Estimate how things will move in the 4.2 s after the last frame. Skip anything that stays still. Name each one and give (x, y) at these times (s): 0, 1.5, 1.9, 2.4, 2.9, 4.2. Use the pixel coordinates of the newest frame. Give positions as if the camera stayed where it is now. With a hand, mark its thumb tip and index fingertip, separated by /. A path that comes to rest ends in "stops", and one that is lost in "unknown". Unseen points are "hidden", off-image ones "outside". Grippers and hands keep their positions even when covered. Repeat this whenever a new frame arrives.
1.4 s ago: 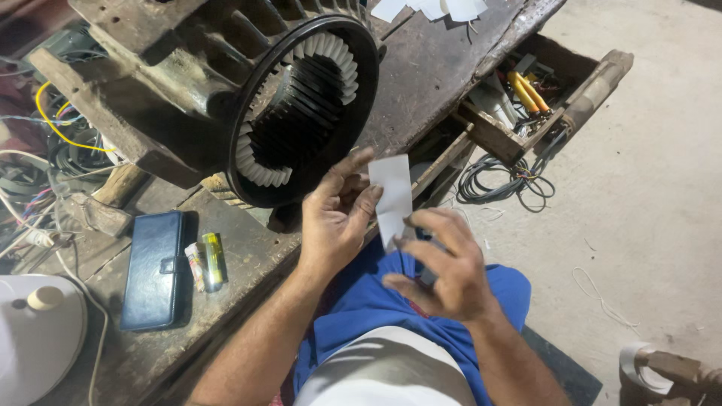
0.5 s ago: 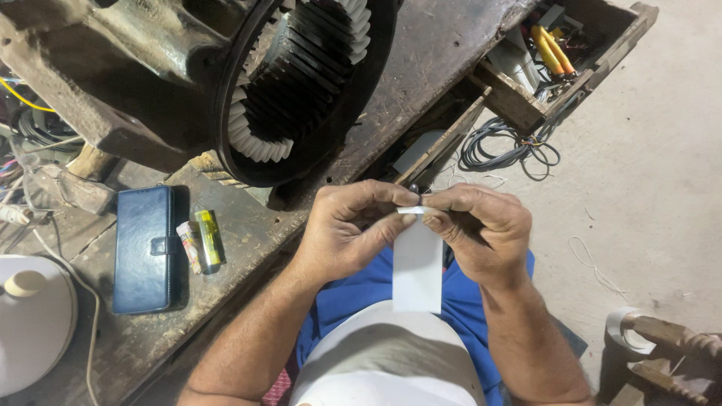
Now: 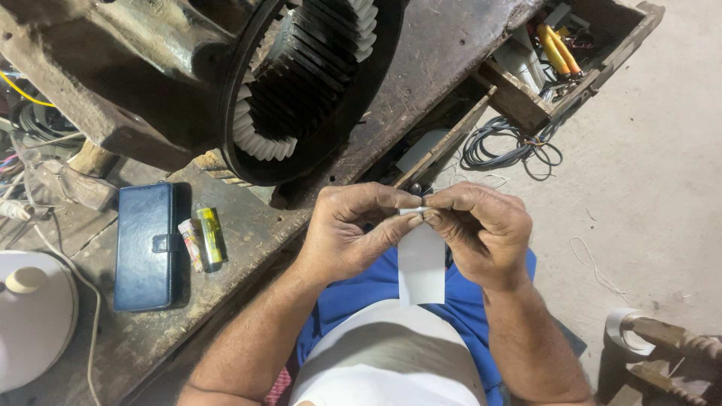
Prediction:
white insulation paper strip: (421, 257) (405, 269) (414, 252) (430, 231) (447, 208) (420, 259)
left hand: (412, 222)/(413, 206) (412, 225)/(412, 223) (411, 236)/(408, 226) (422, 215)/(413, 219) (417, 246)/(433, 228) (419, 234)/(416, 209)
right hand: (426, 212)/(431, 203) (437, 228)/(415, 218) (416, 222)/(419, 214) (430, 211)/(437, 205) (481, 188)/(475, 166) (431, 224)/(434, 208)

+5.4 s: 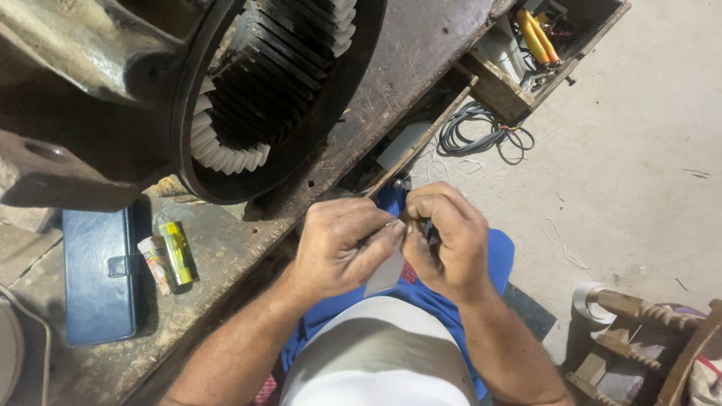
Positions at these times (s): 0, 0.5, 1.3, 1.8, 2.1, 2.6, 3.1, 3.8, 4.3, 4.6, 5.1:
white insulation paper strip: (386, 268) (396, 232) (393, 229) (392, 227) (412, 216) (387, 216) (382, 109) (372, 76) (376, 74) (370, 72) (359, 68)
left hand: (398, 231)/(391, 229) (377, 213)/(375, 205) (401, 247)/(391, 242) (363, 227)/(364, 234) (393, 218)/(391, 199) (358, 209)/(375, 198) (363, 174)/(336, 119) (396, 151)/(343, 83) (384, 142)/(346, 78) (375, 132)/(329, 77) (371, 139)/(320, 84)
right hand: (405, 220)/(414, 214) (452, 183)/(446, 172) (412, 233)/(411, 228) (480, 150)/(479, 146) (424, 202)/(423, 194) (376, 238)/(392, 192) (376, 122)/(391, 93) (378, 91)/(372, 72) (370, 84)/(366, 74) (362, 74)/(365, 62) (365, 90)/(363, 69)

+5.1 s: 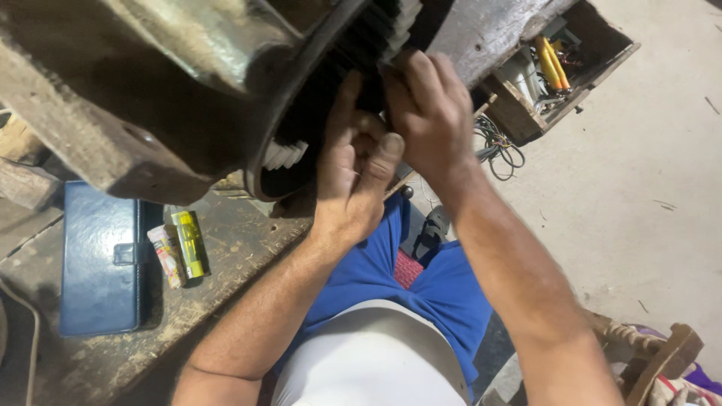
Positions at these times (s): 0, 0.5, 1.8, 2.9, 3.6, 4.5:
white insulation paper strip: hidden hidden hidden hidden outside (414, 152)
left hand: (397, 144)/(348, 82) (379, 131)/(323, 40) (371, 142)/(317, 66) (393, 268)/(407, 255) (393, 266)/(408, 253) (388, 193)/(374, 145)
right hand: (389, 93)/(391, 71) (389, 87)/(390, 74) (381, 82)/(384, 72) outside (446, 59)/(438, 29) (439, 183)/(440, 170)

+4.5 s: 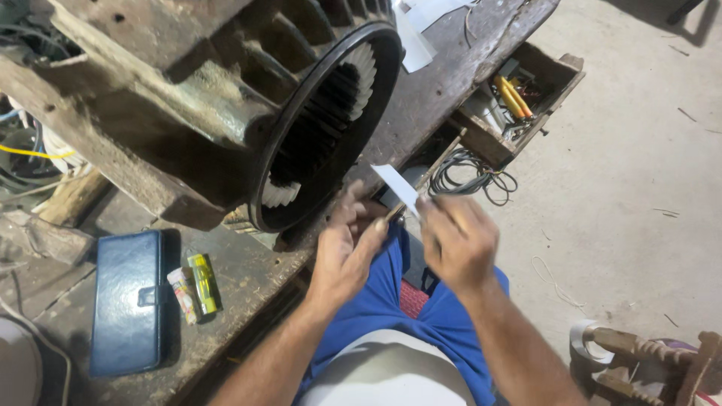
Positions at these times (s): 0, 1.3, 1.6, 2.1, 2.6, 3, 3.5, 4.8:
white insulation paper strip: (399, 188) (403, 295) (404, 297) (408, 299) (417, 305) (414, 304) (409, 304) (416, 236)
left hand: (380, 227)/(364, 187) (391, 258)/(404, 250) (405, 255)/(405, 241) (408, 269)/(407, 250) (412, 268)/(409, 259) (408, 257)/(404, 259) (406, 265)/(406, 264) (395, 262)/(406, 248)
right hand: (426, 213)/(424, 201) (420, 264)/(411, 244) (416, 260)/(415, 249) (419, 265)/(423, 248) (422, 262)/(425, 255) (423, 258)/(425, 252) (432, 263)/(426, 248) (456, 218)/(457, 215)

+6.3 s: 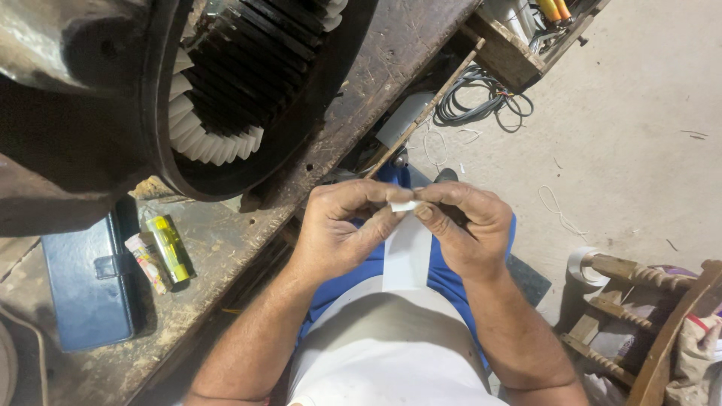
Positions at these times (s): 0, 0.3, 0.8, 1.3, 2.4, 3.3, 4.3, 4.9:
white insulation paper strip: (407, 247) (409, 251) (413, 251) (398, 255) (406, 251) (416, 198) (370, 78) (350, 46)
left hand: (400, 212)/(405, 195) (406, 221)/(403, 198) (411, 217)/(404, 203) (406, 206)/(399, 204) (415, 242)/(409, 223) (408, 202)/(405, 183) (366, 173)/(337, 113) (375, 171)/(343, 109)
right hand: (418, 212)/(420, 196) (420, 213)/(422, 197) (419, 210)/(422, 203) (419, 199)/(422, 197) (420, 228)/(419, 219) (426, 186)/(426, 175) (372, 90)/(380, 63) (350, 52)/(354, 53)

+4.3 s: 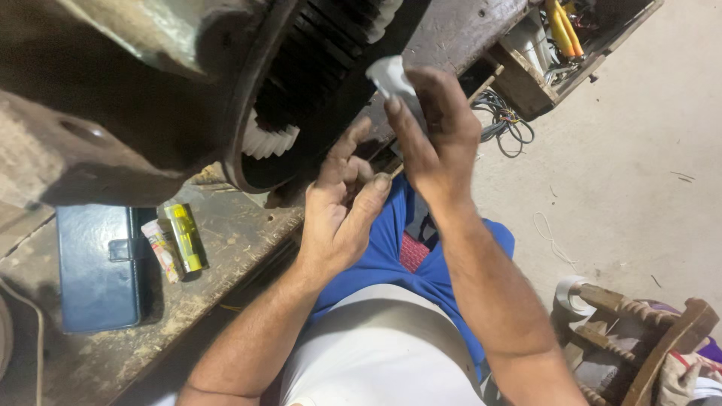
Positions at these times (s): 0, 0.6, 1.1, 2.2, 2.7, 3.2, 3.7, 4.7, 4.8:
white insulation paper strip: (396, 90) (380, 58) (389, 61) (379, 59) (376, 54) (375, 44) hidden hidden hidden
left hand: (383, 181)/(360, 120) (391, 180)/(366, 117) (391, 185)/(368, 122) (382, 186)/(369, 132) (384, 188)/(381, 147) (382, 185)/(386, 148) (384, 183)/(396, 158) (385, 192)/(395, 170) (385, 190)/(392, 167)
right hand: (396, 102)/(407, 77) (379, 64)/(383, 65) (388, 83)/(397, 77) (393, 66)/(394, 61) (378, 53)/(391, 50) (371, 55)/(384, 51) (324, 39)/(318, 28) outside outside

